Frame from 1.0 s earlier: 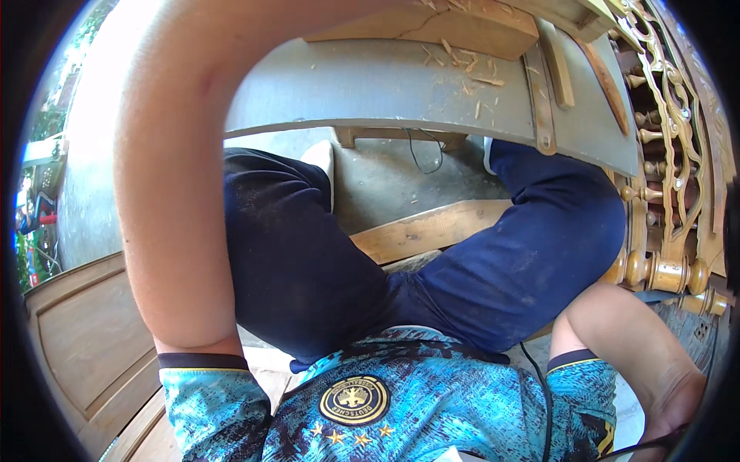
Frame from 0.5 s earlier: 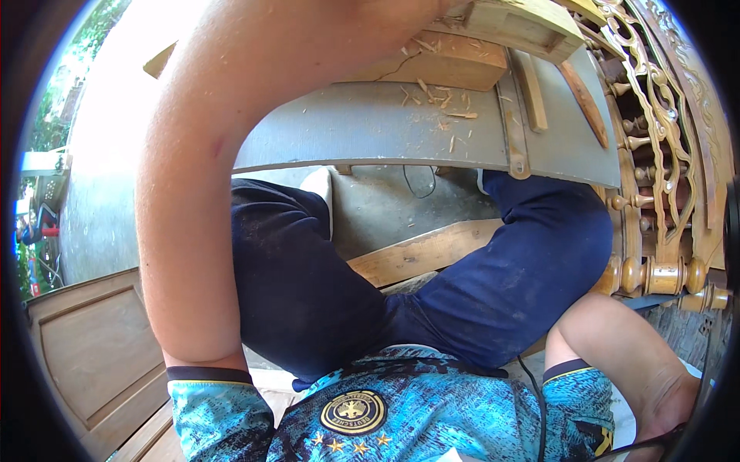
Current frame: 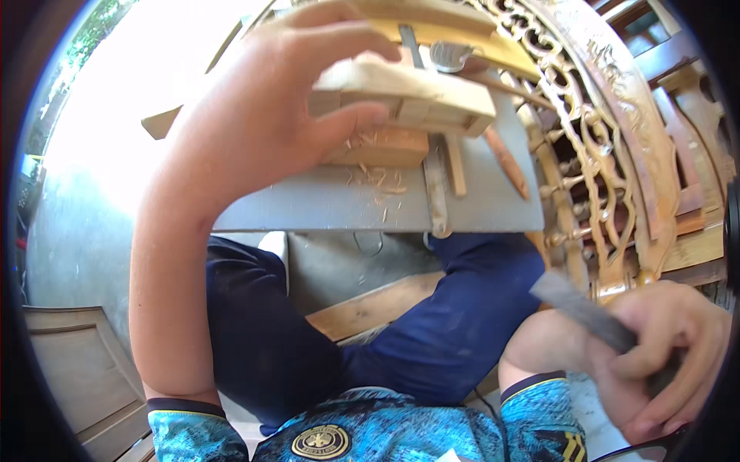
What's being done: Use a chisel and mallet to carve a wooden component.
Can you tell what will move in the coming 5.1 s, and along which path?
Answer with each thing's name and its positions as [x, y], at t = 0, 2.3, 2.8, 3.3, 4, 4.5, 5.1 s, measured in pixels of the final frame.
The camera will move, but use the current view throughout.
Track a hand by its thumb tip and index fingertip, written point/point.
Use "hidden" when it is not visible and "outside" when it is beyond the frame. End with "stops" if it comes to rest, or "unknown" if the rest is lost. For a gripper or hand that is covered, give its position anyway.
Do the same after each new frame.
curved pale wooden workpiece: [341, 87] [283, 88] [283, 88] [283, 88] [311, 93] [302, 86] [303, 92]
wooden-handled chisel: hidden [388, 83] [396, 58] [407, 62] [515, 51] [496, 68] [505, 25]

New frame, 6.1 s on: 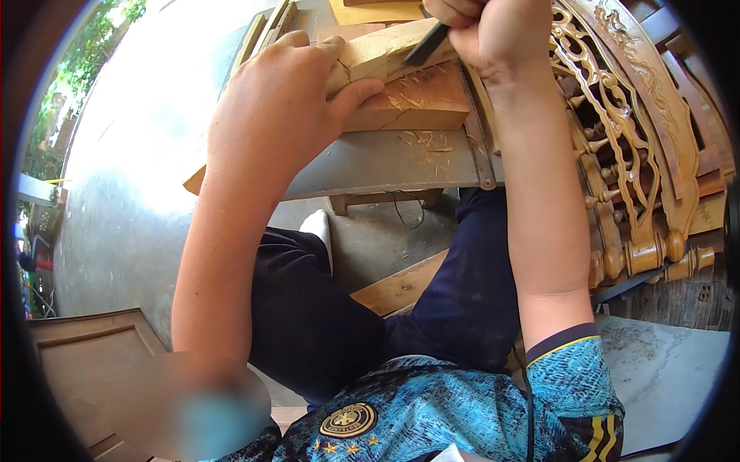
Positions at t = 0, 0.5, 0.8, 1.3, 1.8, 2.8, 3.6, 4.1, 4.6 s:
curved pale wooden workpiece: [345, 67] [343, 69] [346, 65] [344, 66] [340, 61] [337, 59] [321, 85] [330, 70] [334, 61]
wooden-handled chisel: [437, 35] [443, 7] [393, 49] [390, 53] [404, 45] [390, 50] hidden hidden [413, 50]
left hand: [375, 81]/[326, 68] [371, 81]/[324, 73] [370, 80]/[334, 49] [370, 81]/[325, 82] [372, 75]/[331, 31] [366, 77]/[321, 68] [371, 85]/[324, 69] [370, 81]/[322, 53] [365, 78]/[325, 39]

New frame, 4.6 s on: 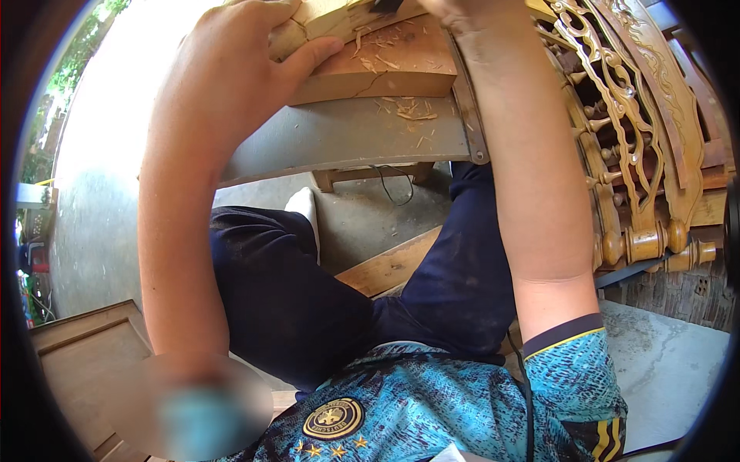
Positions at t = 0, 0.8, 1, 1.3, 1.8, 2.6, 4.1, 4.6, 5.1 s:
curved pale wooden workpiece: [303, 25] [300, 37] [305, 30] [296, 31] [294, 39] [295, 35] [291, 47] [285, 42] hidden
wooden-handled chisel: [388, 5] [382, 12] [381, 13] [366, 9] [363, 17] [360, 26] hidden hidden hidden
left hand: [337, 41]/[294, 4] [344, 54]/[294, 37] [342, 50]/[288, 37] [344, 45]/[287, 17] [344, 46]/[290, 50] [336, 43]/[281, 21] [337, 58]/[281, 27] [336, 57]/[266, 20] [322, 54]/[263, 18]

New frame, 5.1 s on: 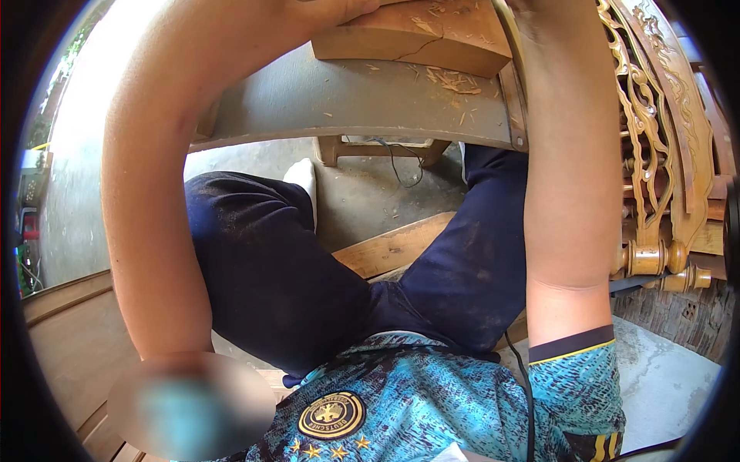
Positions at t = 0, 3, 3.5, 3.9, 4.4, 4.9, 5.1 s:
curved pale wooden workpiece: hidden outside outside outside outside [378, 71] [395, 89]
left hand: [369, 7]/outside [393, 6]/[332, 5] [375, 6]/[321, 14] [399, 1]/[339, 15] [373, 11]/outside [419, 49]/[382, 28] [450, 58]/[405, 31]

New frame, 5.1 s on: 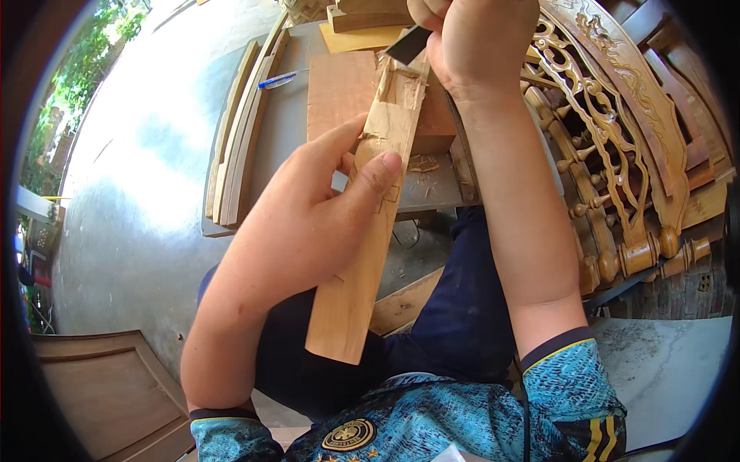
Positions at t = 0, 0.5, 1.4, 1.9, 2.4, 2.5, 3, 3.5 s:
curved pale wooden workpiece: [372, 185] [382, 195] [382, 200] [385, 190] [378, 192] [374, 195] [380, 196] [340, 71]
wooden-handled chisel: [419, 37] [416, 45] [403, 51] [395, 54] [390, 38] [398, 41] [396, 44] [456, 51]
left hand: [401, 161]/[375, 133] [397, 150]/[380, 136] [405, 142]/[397, 138] [399, 131]/[393, 125] [394, 139]/[387, 130] [389, 134]/[382, 126] [397, 136]/[390, 124] [311, 134]/[313, 64]

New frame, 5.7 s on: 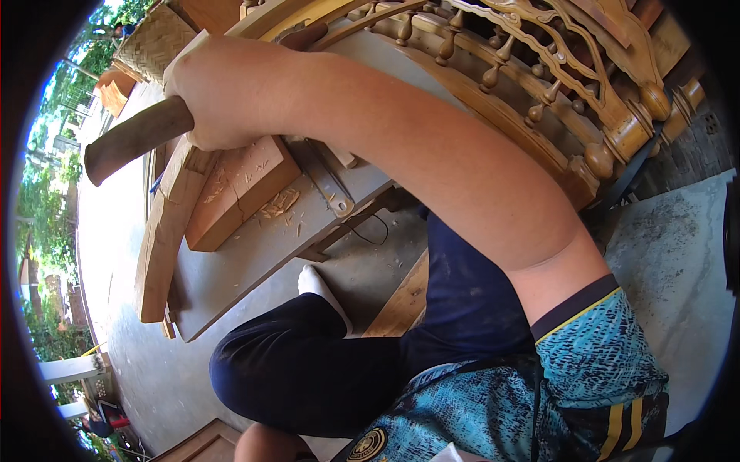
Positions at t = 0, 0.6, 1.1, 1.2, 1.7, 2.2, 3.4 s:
wooden-handled chisel: [176, 115] [178, 116] [176, 120] [177, 119] [178, 118] [179, 118] [208, 118]

